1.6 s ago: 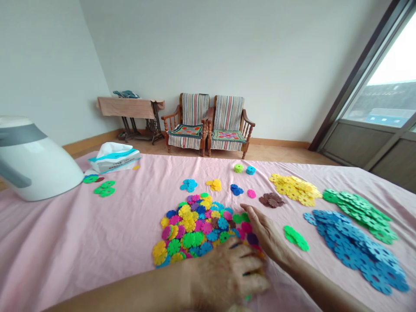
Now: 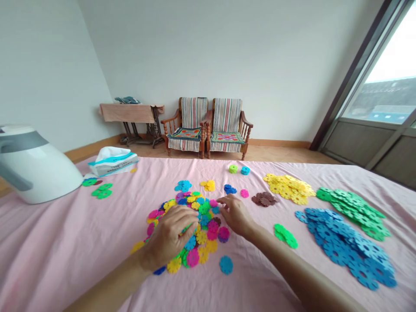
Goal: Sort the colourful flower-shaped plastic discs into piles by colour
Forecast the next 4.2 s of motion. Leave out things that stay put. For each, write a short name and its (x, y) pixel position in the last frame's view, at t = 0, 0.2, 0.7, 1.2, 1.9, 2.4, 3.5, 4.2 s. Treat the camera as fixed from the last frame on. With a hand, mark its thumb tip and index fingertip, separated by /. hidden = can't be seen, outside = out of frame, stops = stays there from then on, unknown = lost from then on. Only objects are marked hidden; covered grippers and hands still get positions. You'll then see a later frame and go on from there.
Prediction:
pink flower disc: (214, 204) (214, 204) (246, 193) (245, 193) (244, 193) (244, 193) (244, 193) (241, 201)
pink flower disc: (224, 233) (224, 233) (224, 233) (224, 233) (233, 212) (246, 198) (246, 199) (246, 206)
left hand: (196, 226)/(201, 223) (178, 207)/(182, 206) (172, 202)/(173, 204) (174, 203)/(175, 206) stops
right hand: (223, 208)/(216, 204) (213, 206)/(211, 205) (251, 190)/(249, 188) (242, 201)/(239, 203) (239, 212)/(238, 212) (251, 196)/(247, 196) (249, 190)/(245, 185) (240, 203)/(240, 202)

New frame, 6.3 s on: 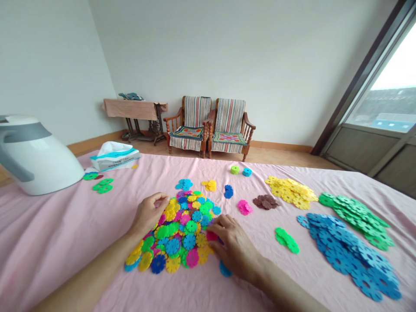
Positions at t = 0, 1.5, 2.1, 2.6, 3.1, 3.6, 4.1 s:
pink flower disc: (212, 236) (243, 210) stops
purple flower disc: hidden (224, 237) (224, 237) (224, 237) (224, 234) (223, 231) (214, 226)
left hand: (171, 198)/(171, 201) (173, 200)/(173, 202) (173, 200)/(173, 202) (173, 200)/(173, 202) (171, 200)/(172, 202) (171, 200)/(172, 201) (210, 237)/(212, 232)
right hand: (211, 241)/(207, 238) (229, 242)/(223, 235) (228, 244)/(224, 235) (230, 237)/(224, 234) (231, 234)/(225, 233) (229, 230)/(226, 230) (220, 232)/(219, 234)

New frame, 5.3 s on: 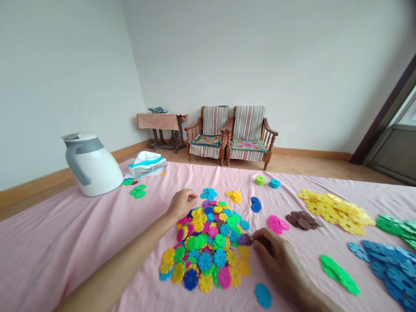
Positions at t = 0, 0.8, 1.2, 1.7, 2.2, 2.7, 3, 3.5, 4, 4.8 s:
light blue flower disc: hidden hidden hidden hidden hidden hidden hidden hidden (222, 226) (214, 194)
left hand: (198, 199)/(198, 200) (204, 201)/(201, 199) (186, 194)/(187, 192) (210, 214)/(210, 210) (209, 209)/(211, 211) (187, 194)/(188, 193) (196, 196)/(198, 197) (224, 232)/(229, 224) (226, 234)/(229, 234) (218, 201)/(219, 202)

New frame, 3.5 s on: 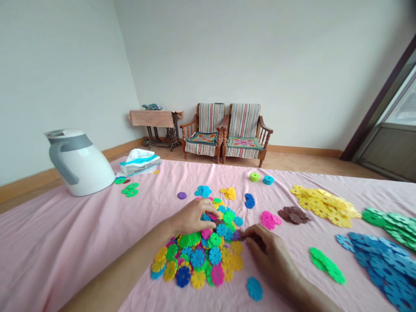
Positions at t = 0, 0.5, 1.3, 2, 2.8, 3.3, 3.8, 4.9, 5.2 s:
brown flower disc: hidden hidden (218, 224) (217, 221) (240, 236) (302, 212) hidden hidden hidden
brown flower disc: (240, 235) (240, 235) (240, 235) (240, 235) (240, 235) (240, 235) (240, 235) (241, 233) (286, 210)
light blue flower disc: hidden (214, 223) (207, 192) stops
left hand: (217, 229)/(222, 221) (219, 231)/(221, 231) (212, 198)/(213, 199) (216, 228)/(220, 224) (239, 233)/(240, 235) (215, 206)/(218, 208) (210, 205)/(211, 207) (195, 211)/(198, 211) (196, 211)/(198, 211)
right hand: (252, 241)/(244, 240) (252, 241)/(244, 240) (252, 241)/(244, 240) (253, 241)/(244, 240) (247, 239)/(242, 241) (305, 209)/(303, 209) (283, 213)/(278, 215) (246, 237)/(246, 233) (289, 207)/(286, 209)

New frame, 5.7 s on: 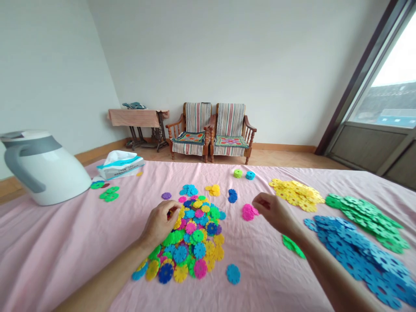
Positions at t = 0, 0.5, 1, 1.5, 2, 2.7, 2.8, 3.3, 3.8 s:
light blue flower disc: (233, 274) (233, 273) (207, 220) (192, 188) stops
light blue flower disc: (222, 215) (222, 215) (222, 215) (222, 215) (222, 214) (206, 195) (201, 195) (194, 192) (194, 192)
right hand: (258, 206)/(256, 210) (240, 284)/(233, 270) (214, 204)/(213, 203) (207, 188)/(204, 188) (225, 217)/(223, 213) (209, 195)/(209, 195) (205, 193)/(204, 192) (196, 208)/(194, 204) (197, 214)/(195, 214)

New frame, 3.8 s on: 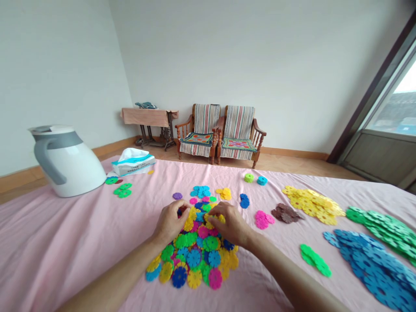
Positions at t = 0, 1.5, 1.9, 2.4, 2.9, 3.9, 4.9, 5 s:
yellow flower disc: hidden hidden (225, 209) (226, 196) stops
yellow flower disc: hidden hidden (214, 210) (214, 210) (215, 211) (225, 197) stops
left hand: (189, 209)/(192, 210) (185, 210)/(191, 208) (188, 210)/(193, 206) (191, 214)/(198, 207) (191, 215)/(200, 208) (191, 215)/(198, 207) (189, 210)/(194, 206) (189, 209)/(193, 206)
right hand: (211, 217)/(208, 217) (213, 205)/(208, 204) (228, 212)/(224, 208) (233, 198)/(229, 197) (223, 213)/(218, 210) (232, 199)/(228, 195) (221, 225)/(223, 220) (221, 224)/(222, 219)

